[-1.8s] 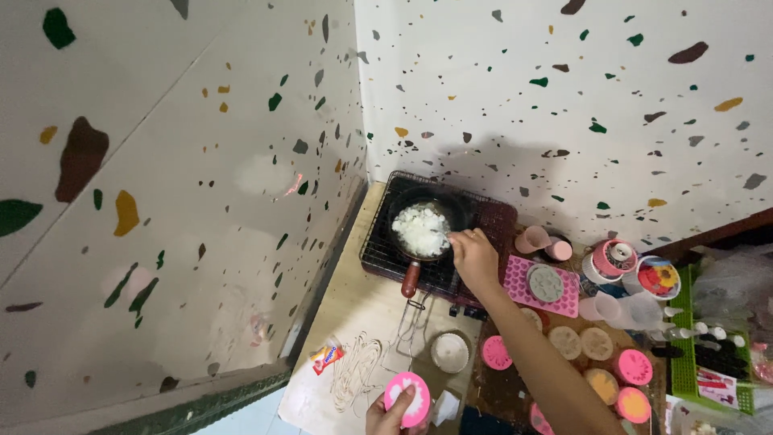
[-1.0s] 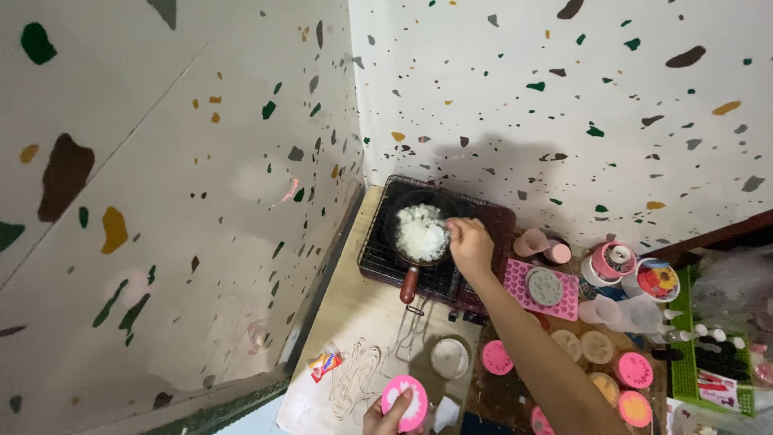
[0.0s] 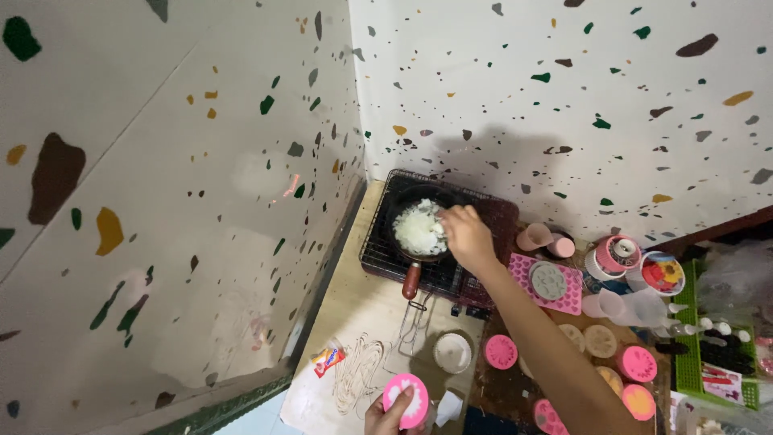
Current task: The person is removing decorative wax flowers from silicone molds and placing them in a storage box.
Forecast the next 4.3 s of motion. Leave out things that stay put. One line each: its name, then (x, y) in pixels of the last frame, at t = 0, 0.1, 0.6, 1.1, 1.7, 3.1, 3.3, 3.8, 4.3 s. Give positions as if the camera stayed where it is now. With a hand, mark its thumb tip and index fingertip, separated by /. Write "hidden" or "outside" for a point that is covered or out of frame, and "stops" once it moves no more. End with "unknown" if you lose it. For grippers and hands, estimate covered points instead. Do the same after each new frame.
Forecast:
small metal stirring spoon: (437, 217) (429, 222) (450, 217) (435, 229) (434, 220) (453, 222) (443, 218) (447, 227) (429, 243)
right hand: (446, 221)/(441, 217) (440, 224)/(432, 218) (463, 207)/(458, 211) (445, 228)/(441, 226) (443, 223)/(443, 219) (469, 212)/(465, 223) (458, 219)/(455, 215) (458, 229)/(457, 227) (437, 247)/(435, 245)

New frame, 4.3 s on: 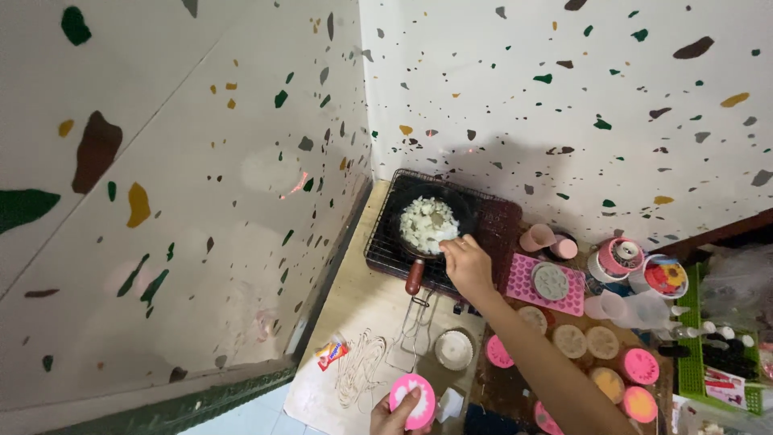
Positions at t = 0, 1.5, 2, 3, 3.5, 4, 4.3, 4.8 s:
small metal stirring spoon: (438, 242) (617, 321) hidden hidden hidden hidden hidden hidden
round pink silicone mold: (412, 401) (430, 405) (549, 415) outside outside outside stops
white wax daisy: (412, 401) (430, 405) (549, 413) outside outside outside outside outside
left hand: (417, 389)/(421, 391) (436, 398)/(435, 389) (559, 414)/(550, 392) outside outside outside outside outside
right hand: (446, 246)/(444, 243) (635, 326)/(627, 327) (605, 381)/(586, 384) outside outside outside outside outside

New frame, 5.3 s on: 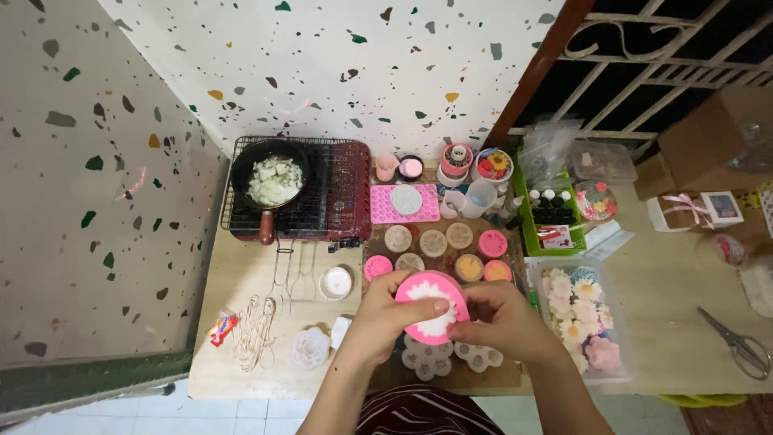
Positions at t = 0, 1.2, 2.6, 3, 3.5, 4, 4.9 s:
round pink silicone mold: (431, 307) (432, 293) (430, 301) (428, 294) (430, 295) (441, 286) (441, 285)
white wax daisy: (431, 308) (432, 295) (433, 301) (431, 295) (432, 297) (442, 288) (442, 286)
left hand: (441, 307)/(441, 288) (432, 284)/(432, 273) (429, 283)/(430, 268) (425, 279)/(420, 270) (425, 277)/(424, 266) (412, 281)/(419, 268) (412, 288)/(419, 272)
right hand: (452, 334)/(441, 310) (455, 321)/(448, 292) (449, 334)/(441, 311) (437, 329)/(436, 299) (440, 333)/(435, 305) (453, 310)/(451, 269) (475, 293)/(459, 267)

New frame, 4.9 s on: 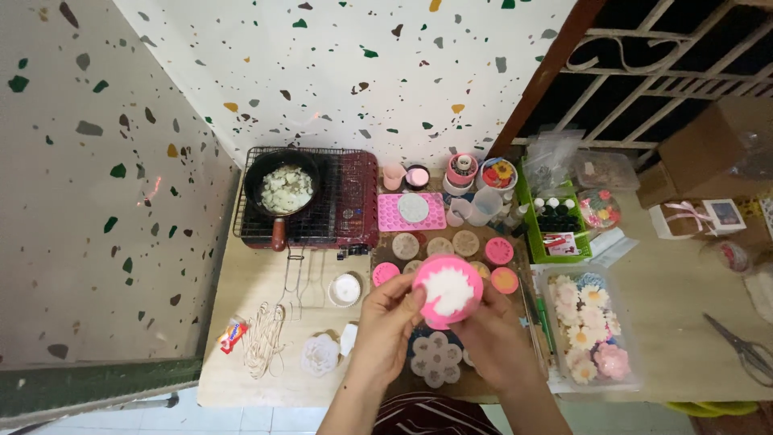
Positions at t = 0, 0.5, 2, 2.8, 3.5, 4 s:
round pink silicone mold: (447, 290) (442, 311) (433, 305) (435, 298) (414, 278) (420, 288)
white wax daisy: (448, 291) (441, 317) (441, 317) (490, 296) (516, 276) (599, 336)
left hand: (419, 293)/(425, 278) (411, 284)/(429, 286) (417, 282)/(430, 285) (411, 283)/(417, 276) (394, 278)/(400, 276) (407, 291)/(414, 286)
right hand: (481, 298)/(465, 273) (474, 289)/(454, 279) (429, 339)/(441, 288) (470, 317)/(477, 273) (543, 284)/(519, 272) (613, 341)/(602, 342)

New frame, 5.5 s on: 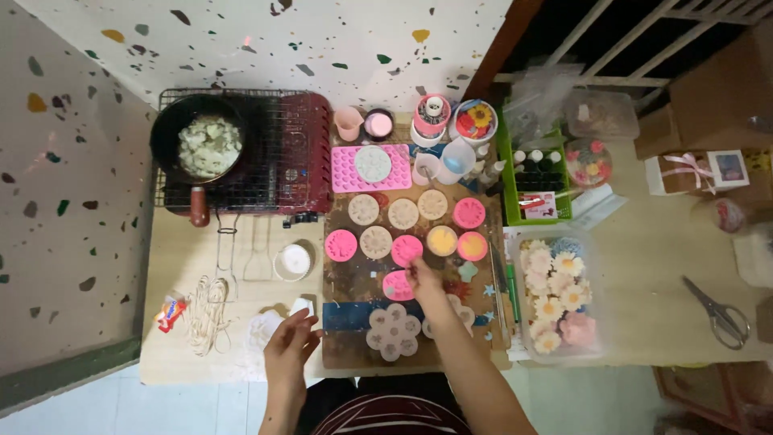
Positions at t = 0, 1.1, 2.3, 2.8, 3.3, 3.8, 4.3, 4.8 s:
round translucent silicone mold: (442, 240) (426, 257) (393, 376) (386, 363) (383, 353) (386, 374) (386, 346) (399, 356)
orange wax daisy: (442, 240) (426, 257) (393, 375) (385, 365) (380, 353) (388, 378) (385, 349) (399, 356)
left hand: (306, 325)/(308, 313) (367, 311)/(369, 298) (405, 387)/(409, 354) (395, 372)/(402, 347) (388, 366)/(397, 332) (392, 368)/(405, 348) (389, 341)/(399, 327) (393, 348)/(407, 328)
right hand: (414, 254)/(414, 260) (414, 275)/(444, 242) (432, 333)/(421, 336) (419, 373)/(419, 355) (420, 358)/(425, 341) (425, 388)/(417, 371) (406, 373)/(407, 347) (424, 375)/(421, 352)

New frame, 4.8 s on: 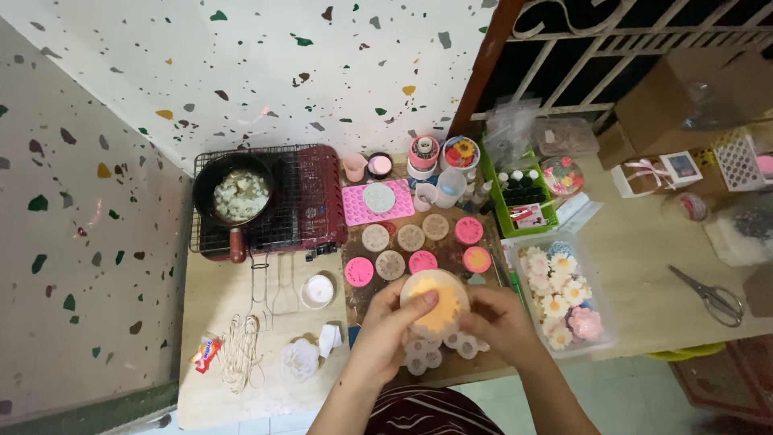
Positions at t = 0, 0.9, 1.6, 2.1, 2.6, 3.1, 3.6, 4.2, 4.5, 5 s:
round translucent silicone mold: (435, 303) (430, 293) (409, 298) (411, 311) (414, 303) (429, 295) (441, 298) (435, 282) (439, 279) (431, 279)
orange wax daisy: (435, 304) (433, 295) (413, 300) (411, 314) (418, 305) (429, 294) (441, 301) (439, 285) (446, 294) (512, 276)
left hand: (430, 293)/(437, 285) (421, 284)/(426, 282) (402, 285)/(414, 282) (405, 285)/(414, 287) (406, 277)/(407, 268) (403, 282)/(414, 274) (399, 288)/(415, 283) (410, 282)/(419, 275) (416, 287)/(424, 278) (403, 279)/(410, 274)
right hand: (456, 326)/(450, 311) (443, 322)/(442, 302) (429, 322)/(423, 297) (430, 340)/(425, 328) (420, 334)/(416, 311) (434, 331)/(432, 306) (477, 287)/(446, 279) (446, 313)/(479, 264) (424, 314)/(464, 263) (543, 285)/(508, 253)

